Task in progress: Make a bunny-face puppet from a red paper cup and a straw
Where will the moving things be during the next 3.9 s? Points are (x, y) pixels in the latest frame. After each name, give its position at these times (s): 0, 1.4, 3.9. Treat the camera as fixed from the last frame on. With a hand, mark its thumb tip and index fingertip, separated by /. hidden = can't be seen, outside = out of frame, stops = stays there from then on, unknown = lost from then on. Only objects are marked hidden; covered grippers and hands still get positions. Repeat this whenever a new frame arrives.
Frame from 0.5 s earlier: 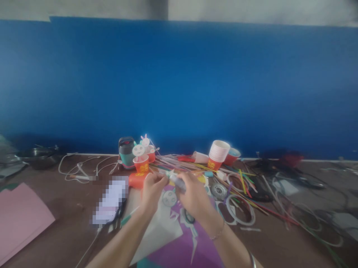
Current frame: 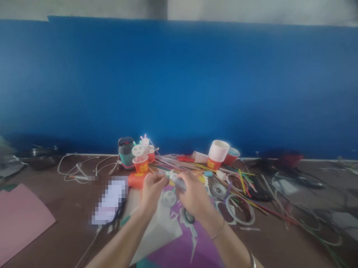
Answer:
small glue bottle: (177, 181) (216, 174) (214, 174)
teal and white paper bunny ear: (167, 173) (171, 174) (178, 179)
right hand: (180, 187)/(175, 180) (213, 175)/(217, 166) (185, 179)/(184, 179)

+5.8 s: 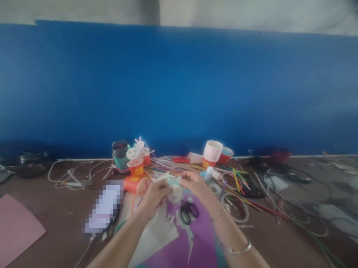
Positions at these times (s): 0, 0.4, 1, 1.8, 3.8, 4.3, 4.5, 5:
white paper bunny face: (175, 194) (175, 194) (175, 194) (176, 195) (178, 188) (173, 182) (173, 181) (181, 170)
teal and white paper bunny ear: (176, 181) (176, 181) (176, 180) (180, 181) hidden (177, 171) (177, 171) (189, 163)
left hand: (174, 189)/(167, 190) (174, 188)/(167, 190) (173, 188)/(168, 190) (175, 189)/(167, 190) (178, 190)/(172, 192) (175, 186)/(168, 191) (175, 186)/(169, 190) (145, 174)/(147, 170)

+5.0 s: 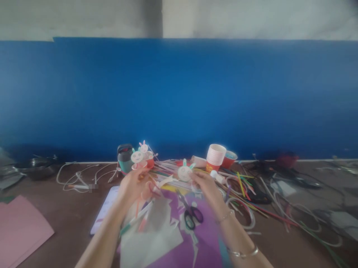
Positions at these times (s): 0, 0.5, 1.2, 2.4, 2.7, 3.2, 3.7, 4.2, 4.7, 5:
white paper bunny face: (185, 174) (184, 175) (190, 169) (180, 177) (178, 179) (169, 173) (172, 175) (176, 178) (172, 176) (170, 174)
teal and white paper bunny ear: (192, 167) (191, 168) (199, 161) (189, 169) (188, 170) (175, 162) (178, 164) (182, 167) (176, 164) (173, 163)
red paper cup with pink straw: (142, 191) (142, 195) (174, 194) (176, 212) (177, 214) (173, 210) (174, 212) (178, 216) (175, 214) (174, 212)
left hand: (149, 177)/(151, 173) (144, 196)/(152, 183) (180, 198)/(170, 175) (179, 189)/(178, 187) (180, 185)/(178, 188) (172, 180)/(169, 185) (174, 182)/(172, 184) (178, 187)/(178, 185) (175, 184)/(174, 184) (173, 182)/(171, 183)
right hand: (189, 173)/(192, 180) (188, 174)/(195, 184) (193, 168)/(194, 172) (187, 177)/(186, 179) (184, 179)/(185, 182) (185, 195)/(186, 197) (179, 182)/(176, 180) (183, 180)/(184, 185) (184, 184)/(183, 172) (188, 194)/(188, 195)

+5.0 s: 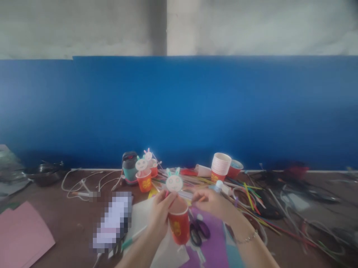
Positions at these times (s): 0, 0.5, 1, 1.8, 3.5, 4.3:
white paper bunny face: (175, 183) (179, 187) (187, 193) (180, 189) (180, 209) (180, 209)
teal and white paper bunny ear: (178, 171) (184, 176) (195, 182) (185, 177) hidden hidden
red paper cup with pink straw: (179, 224) (180, 230) (181, 237) (181, 234) (166, 233) (175, 240)
left hand: (178, 192)/(175, 192) (182, 195)/(180, 196) (188, 203)/(185, 201) (184, 197)/(182, 197) (175, 194)/(172, 200) (179, 195)/(175, 202)
right hand: (194, 205)/(193, 206) (191, 182)/(190, 190) (189, 185)/(195, 195) (190, 184)/(187, 190) unknown

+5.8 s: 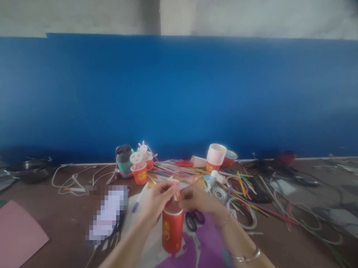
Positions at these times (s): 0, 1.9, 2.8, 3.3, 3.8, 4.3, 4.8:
red paper cup with pink straw: (173, 229) (155, 225) (157, 231) stops
thin white tape roll: (243, 214) (241, 214) (178, 183) (179, 190) (181, 183) (180, 182) (179, 179)
left hand: (178, 186)/(177, 189) (162, 194)/(161, 188) (173, 185)/(175, 173) (173, 187)/(174, 186) (172, 185)/(176, 175) (173, 185)/(175, 184) (171, 185)/(173, 186)
right hand: (176, 206)/(182, 210) (231, 209)/(226, 200) (177, 187)/(173, 185) (177, 194)/(173, 191) (179, 187)/(177, 189) (177, 186)/(173, 187) (178, 184)/(177, 195)

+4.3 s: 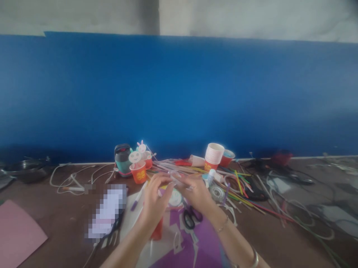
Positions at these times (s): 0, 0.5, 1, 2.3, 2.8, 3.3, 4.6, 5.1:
red paper cup with pink straw: (157, 228) (157, 228) (157, 228) (157, 228) (154, 220) (166, 218) (171, 218) (178, 221)
thin white tape roll: (178, 181) (177, 178) (178, 179) (208, 195) (208, 195) (208, 195) (208, 195) hidden
left hand: (171, 184)/(173, 183) (169, 183)/(171, 185) (170, 186)/(173, 189) (143, 173)/(146, 166) (166, 188)/(162, 196) (172, 184)/(172, 184) (177, 183)/(177, 187) (176, 183)/(174, 189)
right hand: (175, 184)/(172, 186) (176, 183)/(175, 193) (179, 183)/(179, 194) (178, 191)/(174, 181) (173, 186)/(173, 189) (177, 181)/(176, 184) (178, 182)/(177, 186) (177, 182)/(179, 182)

